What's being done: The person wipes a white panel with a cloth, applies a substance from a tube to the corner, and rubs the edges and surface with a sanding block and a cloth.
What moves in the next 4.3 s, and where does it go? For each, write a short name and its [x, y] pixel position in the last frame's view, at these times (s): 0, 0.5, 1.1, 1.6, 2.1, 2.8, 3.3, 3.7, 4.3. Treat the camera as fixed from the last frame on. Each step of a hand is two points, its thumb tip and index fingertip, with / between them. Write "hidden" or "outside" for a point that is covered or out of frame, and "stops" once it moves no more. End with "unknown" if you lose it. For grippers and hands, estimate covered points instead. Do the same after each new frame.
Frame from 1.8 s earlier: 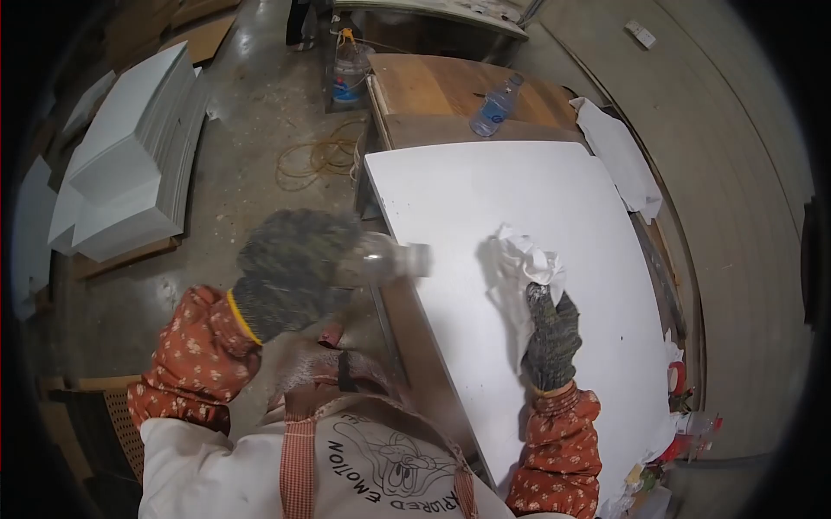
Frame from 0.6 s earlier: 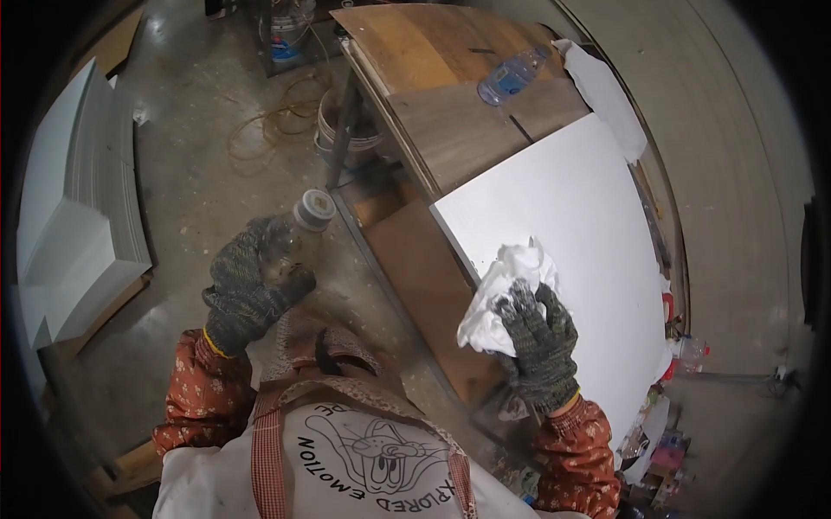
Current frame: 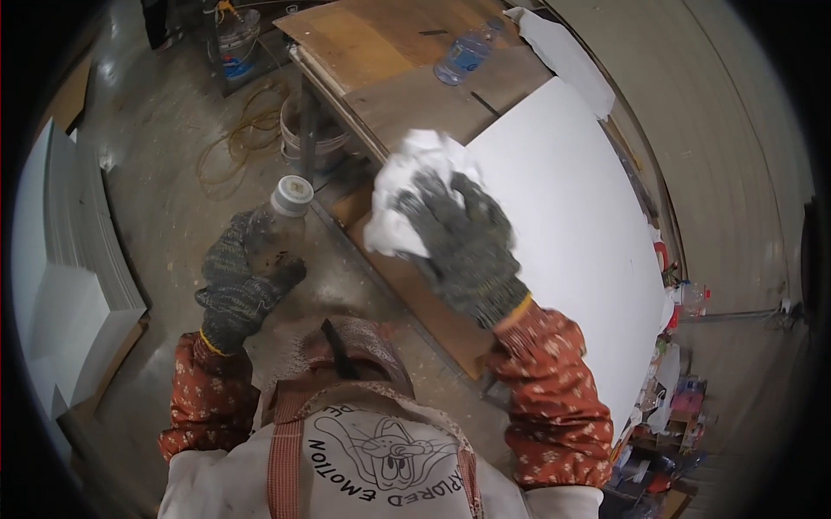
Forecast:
clear bottle with white cap: [279, 234] [259, 245] [293, 200] [295, 223] [224, 86] [402, 83] [370, 42] [349, 23] [349, 23]
white wiping cloth: [413, 192] [480, 116] [593, 328] [559, 327] [637, 416] hidden hidden [634, 333] [667, 363]
left hand: [303, 268]/[274, 219] [302, 272]/[276, 226] [432, 259]/[415, 200] [447, 298]/[453, 234] [378, 135]/[378, 90] [452, 75]/[438, 48] [407, 31]/[401, 13] [355, 34]/[355, 18] [643, 292]/[652, 272]
right hand: [417, 254]/[408, 203] [470, 142]/[472, 118] [585, 332]/[607, 320] [552, 365]/[565, 327] [627, 427]/[640, 421] [629, 385]/[638, 386] [643, 353]/[647, 357] [630, 335]/[645, 334] [657, 367]/[668, 362]

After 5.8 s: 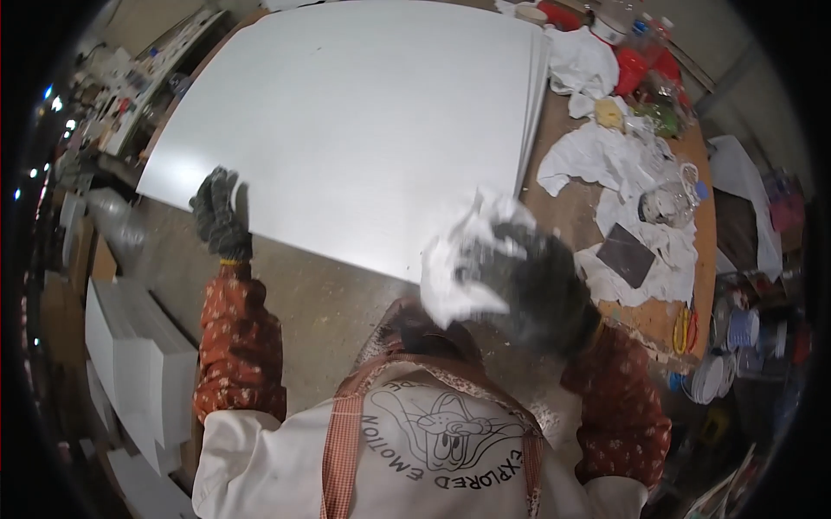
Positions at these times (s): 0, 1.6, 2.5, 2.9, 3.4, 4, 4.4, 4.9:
clear bottle with white cap: [179, 118] [179, 118] [215, 108] [173, 107] [144, 147] [142, 152] [140, 163] hidden
white wiping cloth: [467, 257] [361, 112] [226, 91] [207, 89] [401, 169] [493, 309] [483, 289] [596, 256]
left hand: [223, 182]/[219, 171] [151, 123]/[138, 129] [144, 112]/[143, 97] [149, 119]/[144, 109] [163, 140]/[164, 137] [209, 103]/[214, 78] [327, 178]/[341, 169] [452, 188]/[467, 169]
right hand: [476, 286]/[471, 253] [305, 120]/[326, 97] [163, 101]/[166, 78] [150, 86]/[162, 80] [375, 215]/[386, 165] [397, 270]/[417, 269] [405, 282]/[428, 266] [611, 280]/[635, 255]

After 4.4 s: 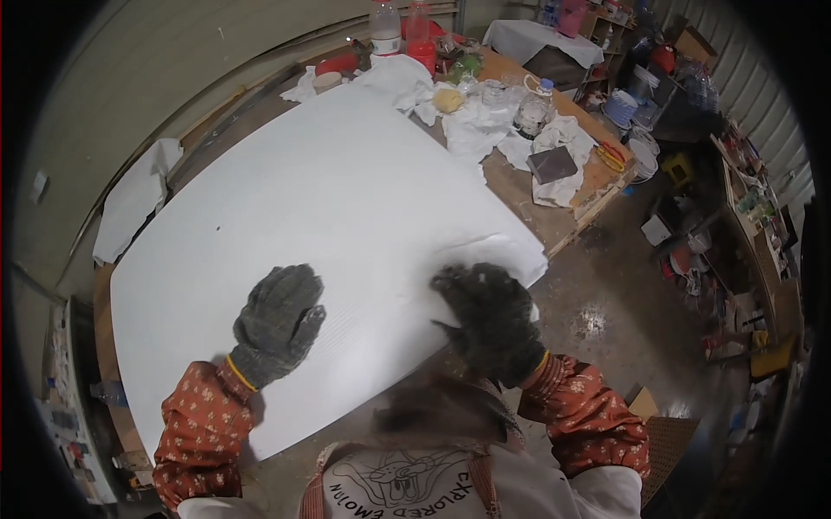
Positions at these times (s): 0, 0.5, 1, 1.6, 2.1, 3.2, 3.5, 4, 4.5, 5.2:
white wiping cloth: [491, 270] [509, 170] [503, 183] stops
small putty scraper blade: hidden hidden hidden [585, 105] [623, 97] [624, 101] [623, 146] [611, 188] [612, 199] [611, 208]
small flattened filler tube: hidden hidden hidden hidden hidden hidden [614, 163] [607, 201] [608, 207] [610, 216]
left hand: [314, 310]/[320, 287] [408, 209]/[402, 185] [427, 194]/[418, 176] [425, 205]/[412, 191] [534, 107]/[528, 92] [595, 108]/[589, 96] [616, 169]/[608, 158] [609, 206]/[601, 199] [611, 210]/[602, 203] [610, 221]/[602, 212]
right hand: [462, 304]/[463, 269] [541, 151]/[531, 123] [521, 82]/[522, 81] [589, 108]/[580, 104] [629, 117]/[623, 115] [632, 106]/[625, 95] [627, 142]/[622, 136] [621, 179]/[612, 178] [617, 185]/[610, 188] [621, 197]/[611, 197]

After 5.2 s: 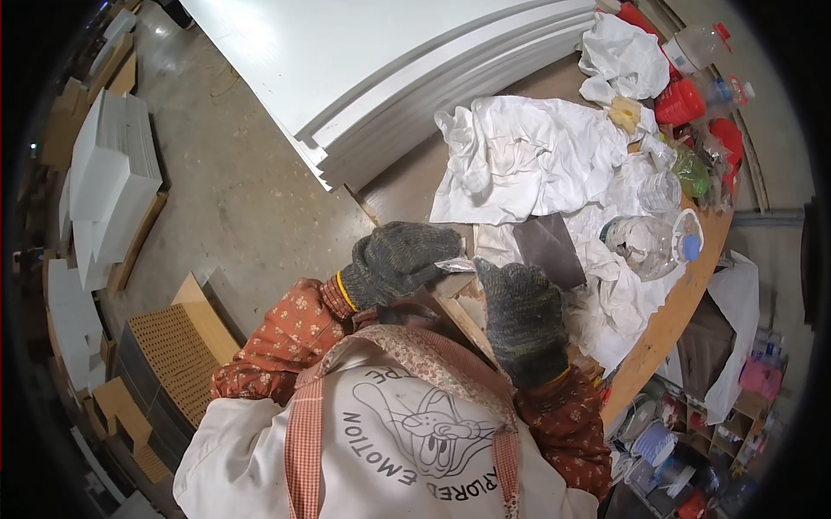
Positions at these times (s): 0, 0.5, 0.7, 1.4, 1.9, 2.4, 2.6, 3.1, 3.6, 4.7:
small putty scraper blade: [465, 266] [468, 269] [468, 267] [479, 267] [478, 269] [475, 264] [471, 264] [474, 258] [466, 261] [483, 284]
small flattened filler tube: [449, 265] [453, 267] [452, 265] [467, 258] [466, 256] [467, 256] [463, 258] [461, 251] [456, 252] [449, 244]
left hand: [440, 265]/[454, 243] [446, 269]/[462, 246] [448, 263]/[464, 243] [460, 259]/[474, 235] [466, 259]/[484, 238] [466, 264]/[482, 241] [464, 262]/[480, 239] [464, 258]/[474, 234] [463, 267]/[476, 234] [454, 257]/[471, 229]
right hand: [494, 301]/[487, 268] [492, 298]/[493, 275] [485, 302]/[485, 272] [488, 293]/[489, 285] [495, 297]/[494, 275] [518, 291]/[501, 272] [523, 294]/[503, 274] [520, 292]/[508, 273] [480, 299]/[480, 269] [546, 316]/[505, 304]

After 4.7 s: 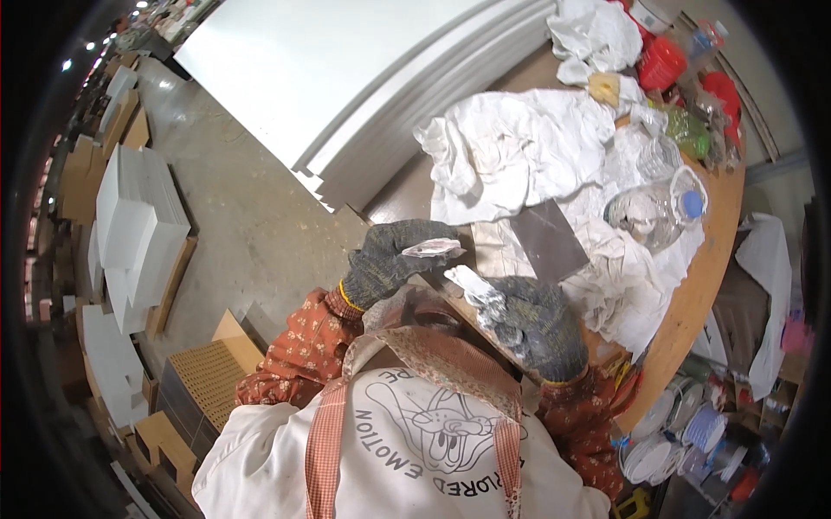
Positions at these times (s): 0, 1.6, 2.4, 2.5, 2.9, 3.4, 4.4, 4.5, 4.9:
small putty scraper blade: [464, 279] [521, 306] [139, 222] [135, 201] [137, 130] [150, 75] [157, 56] [160, 55] [169, 52]
left hand: [435, 258]/[451, 231] [398, 313]/[416, 282] [152, 255]/[152, 241] [148, 245]/[150, 232] [142, 175]/[146, 167] [142, 78]/[146, 74] [186, 24]/[196, 12] stops
right hand: [530, 302]/[488, 295] [487, 356]/[504, 330] [137, 235]/[143, 223] [133, 211]/[138, 201] [135, 147]/[138, 140] [146, 81]/[150, 80] [151, 60]/[160, 57] [153, 59]/[162, 55] [162, 58]/[170, 54]

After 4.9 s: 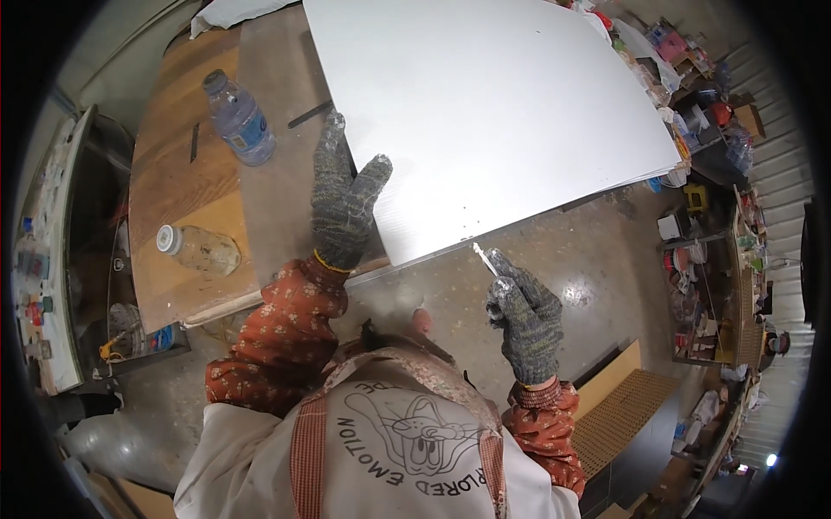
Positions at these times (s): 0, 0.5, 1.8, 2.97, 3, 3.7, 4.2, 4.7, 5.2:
right hand: [500, 286]/[496, 260] [492, 281]/[496, 249] [487, 291]/[489, 250] [507, 277]/[494, 276] [509, 277]/[496, 274] [502, 276]/[488, 274] [509, 275]/[493, 272] [485, 295]/[492, 269] [491, 289]/[498, 260]

